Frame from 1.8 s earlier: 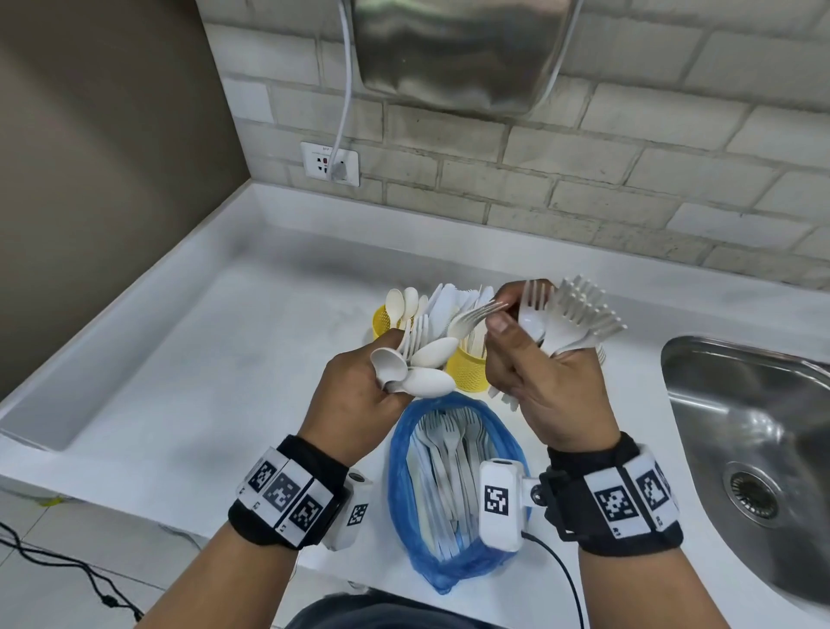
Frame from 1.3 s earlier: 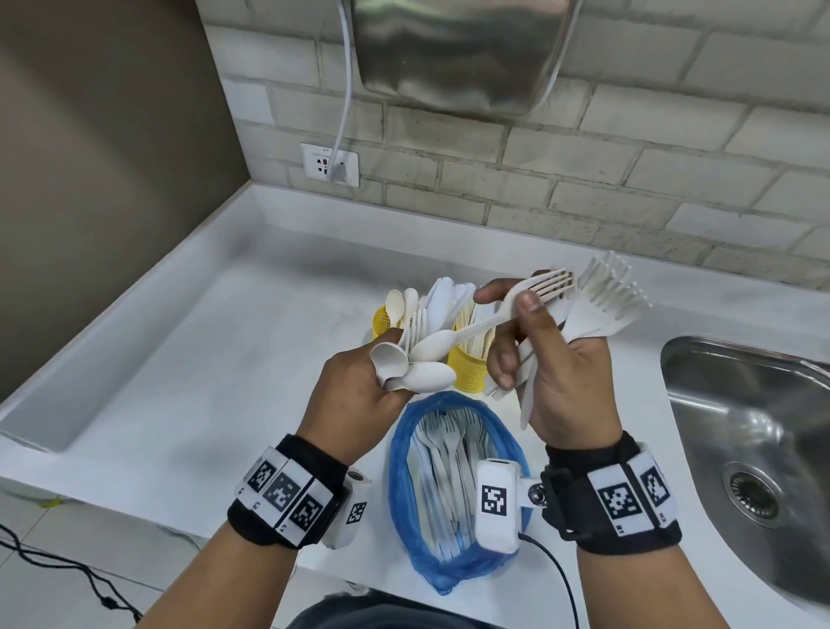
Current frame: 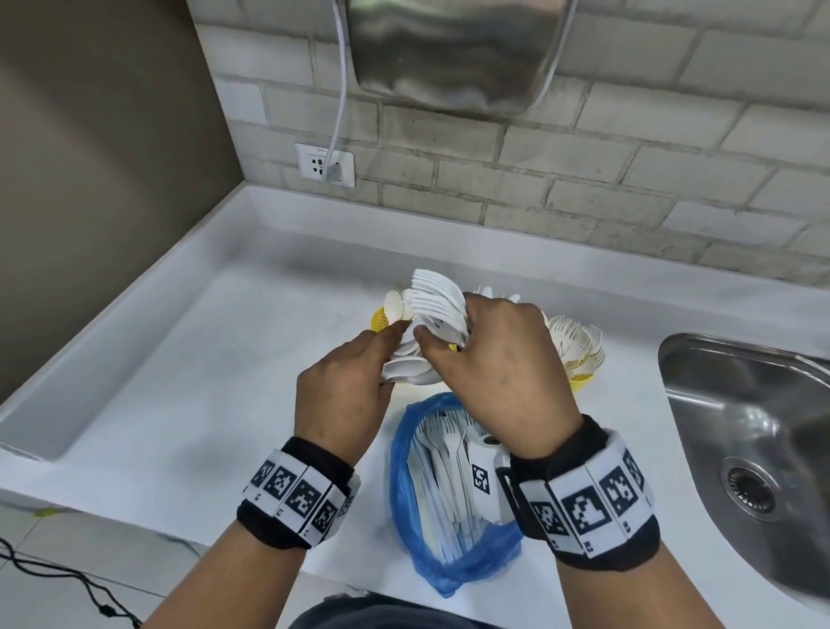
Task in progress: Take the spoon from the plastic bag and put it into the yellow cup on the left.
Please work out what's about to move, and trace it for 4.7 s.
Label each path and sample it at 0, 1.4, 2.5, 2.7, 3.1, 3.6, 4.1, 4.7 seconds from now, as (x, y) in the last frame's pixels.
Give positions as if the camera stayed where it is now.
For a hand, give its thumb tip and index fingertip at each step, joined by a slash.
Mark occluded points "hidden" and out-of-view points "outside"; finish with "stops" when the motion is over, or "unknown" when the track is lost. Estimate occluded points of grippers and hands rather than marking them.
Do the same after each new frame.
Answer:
bunch of white plastic forks: (438, 309) (581, 293) (566, 290) (524, 314) (510, 342) (536, 348) (574, 370) (613, 384)
bunch of white plastic spoons: (407, 366) (400, 358) (390, 354) (391, 359) (393, 370) (419, 381) (464, 381) (492, 389)
left hand: (378, 381)/(401, 327) (389, 381)/(399, 340) (421, 346)/(441, 353) (419, 343)/(444, 348) (419, 346)/(443, 345) (448, 359)/(461, 360) (499, 369)/(507, 361) (521, 382)/(531, 365)
right hand: (418, 321)/(452, 342) (530, 274)/(521, 275) (500, 262)/(511, 274) (458, 288)/(470, 286) (445, 320)/(451, 340) (467, 333)/(470, 346) (524, 338)/(515, 351) (564, 366)/(568, 373)

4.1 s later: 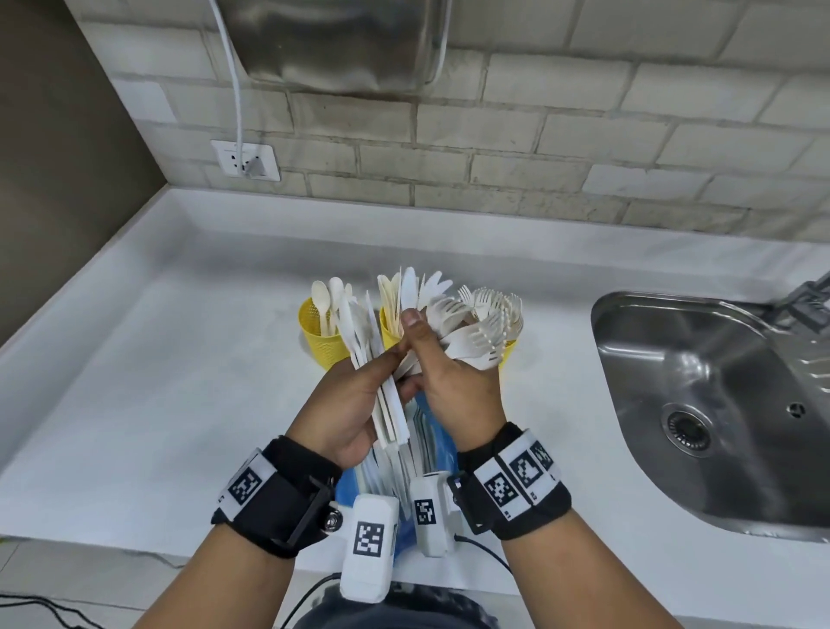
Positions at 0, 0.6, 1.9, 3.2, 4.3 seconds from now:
bunch of white plastic forks: (464, 337) (507, 346) (487, 314) hidden hidden
bunch of white plastic spoons: (373, 361) (401, 365) (405, 347) (401, 356) (421, 359)
left hand: (403, 344)/(418, 336) (428, 355)/(439, 337) (432, 343)/(441, 356) (428, 349)/(438, 366) (453, 351)/(468, 352)
right hand: (410, 312)/(413, 325) (463, 334)/(465, 340) (472, 316)/(496, 308) (480, 299)/(477, 296) (463, 310)/(455, 311)

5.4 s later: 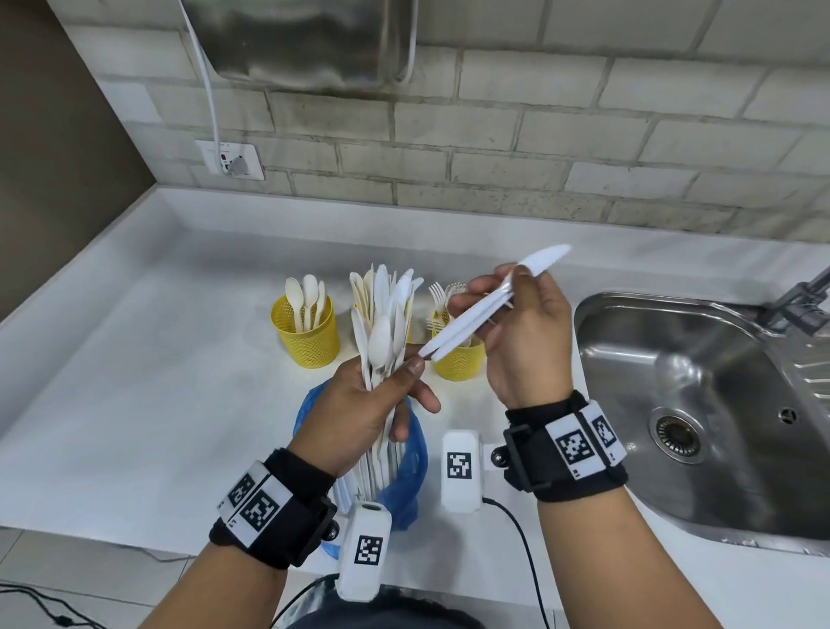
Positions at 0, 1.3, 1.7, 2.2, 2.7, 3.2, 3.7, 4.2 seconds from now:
bunch of white plastic spoons: (381, 361) (389, 354) (388, 353) (355, 347) (305, 336) (280, 342) (272, 343) (282, 336)
bunch of white plastic knives: (495, 301) (480, 303) (500, 304) (545, 251) (398, 259) (363, 265) (401, 250) (403, 266)
left hand: (416, 355)/(435, 353) (420, 347)/(434, 351) (422, 353)/(436, 351) (394, 367)/(427, 343) (353, 373)/(326, 390) (327, 378)/(285, 398) (302, 334)/(337, 341) (306, 331)/(324, 327)
right hand: (516, 274)/(496, 277) (447, 299)/(460, 322) (506, 280)/(493, 283) (529, 236)/(512, 249) (347, 271)/(345, 275) (328, 281)/(315, 285) (371, 242)/(359, 246) (398, 248)/(373, 265)

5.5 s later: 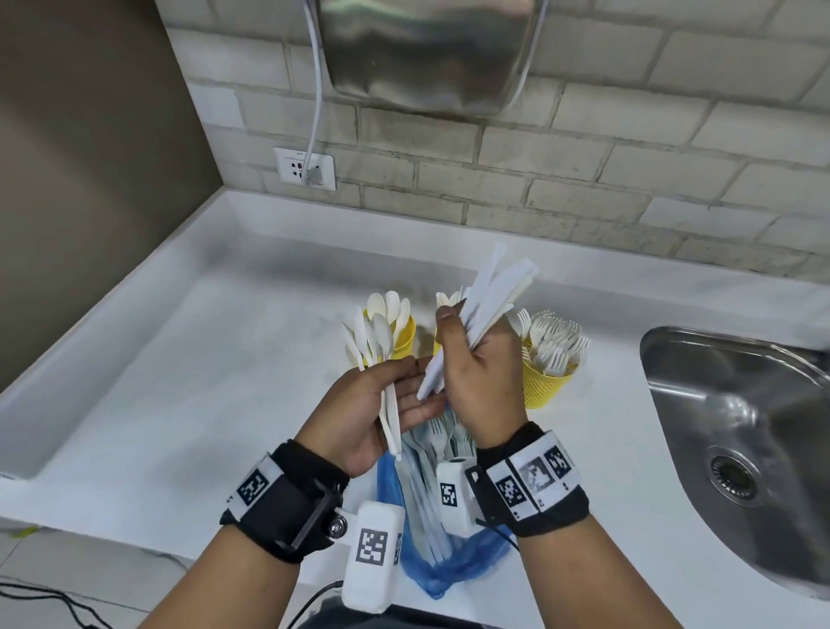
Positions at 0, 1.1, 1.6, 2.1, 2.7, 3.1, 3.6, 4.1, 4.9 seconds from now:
bunch of white plastic spoons: (381, 371) (380, 353) (389, 347) (402, 348) (389, 363) (400, 352) (401, 348) (406, 344) (412, 347)
left hand: (417, 359)/(441, 361) (428, 356)/(444, 355) (428, 371)/(436, 359) (433, 371)/(428, 388) (418, 366)/(451, 348) (425, 367)/(445, 362) (419, 351)/(431, 389) (429, 342)/(411, 391) (423, 322)/(465, 372)
right hand: (446, 308)/(446, 341) (452, 306)/(471, 311) (470, 299)/(462, 297) (443, 323)/(438, 303) (507, 281)/(498, 265) (423, 341)/(435, 325) (448, 311)/(449, 330) (428, 307)/(424, 304) (426, 300)/(416, 262)

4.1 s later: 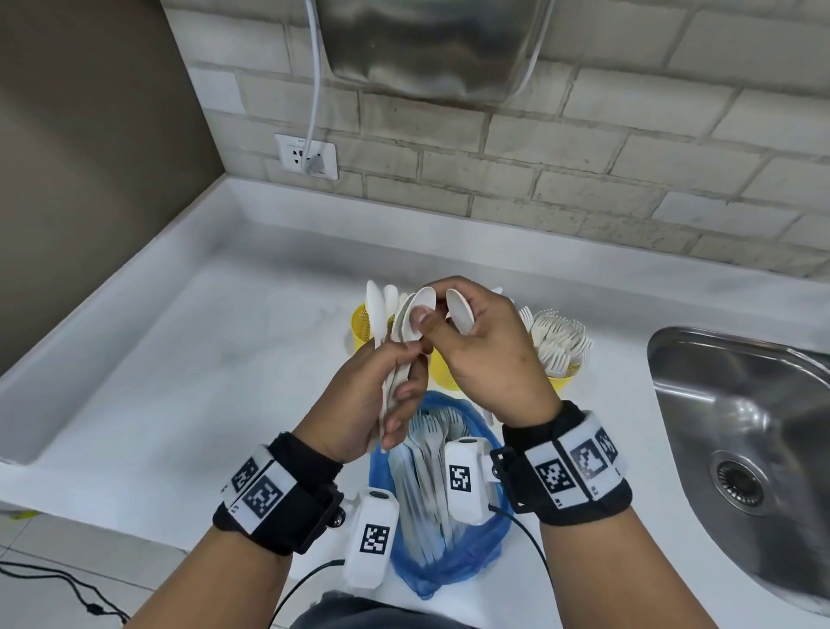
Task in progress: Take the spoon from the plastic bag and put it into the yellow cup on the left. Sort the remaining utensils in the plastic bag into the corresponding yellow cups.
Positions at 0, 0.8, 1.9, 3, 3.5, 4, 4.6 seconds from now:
bunch of white plastic spoons: (399, 342) (404, 346) (403, 325) (389, 311) stops
left hand: (421, 341)/(400, 392) (414, 321)/(456, 375) (434, 338)/(434, 387) (375, 347)/(377, 340) (376, 342)/(379, 335) (425, 427)/(419, 423) (396, 476)/(368, 486)
right hand: (421, 306)/(417, 302) (419, 298)/(410, 257) (418, 301)/(410, 270) (409, 286)/(387, 268) (472, 369)/(465, 354) (463, 403)/(458, 412) (471, 479)/(490, 498)

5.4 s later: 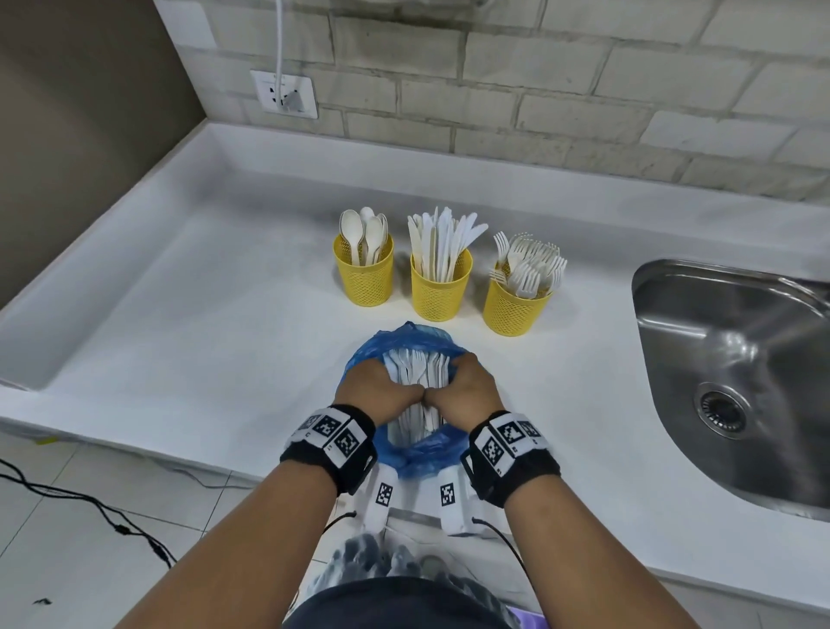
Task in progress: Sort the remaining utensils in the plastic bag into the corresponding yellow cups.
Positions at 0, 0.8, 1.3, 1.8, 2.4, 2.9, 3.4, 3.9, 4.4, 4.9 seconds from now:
left hand: (417, 389)/(405, 392) (420, 392)/(385, 369) (415, 388)/(389, 365) (410, 398)/(411, 397) (409, 394)/(396, 384) (422, 396)/(394, 374) (442, 403)/(424, 395) (442, 397)/(444, 372) (449, 392)/(436, 358) (443, 389)/(439, 369)
right hand: (427, 394)/(447, 368) (437, 396)/(436, 377) (441, 395)/(448, 369) (440, 399)/(437, 387) (437, 398)/(432, 386) (442, 394)/(445, 406) (417, 391)/(418, 390) (441, 387)/(427, 370) (440, 377)/(419, 365) (439, 376)/(420, 370)

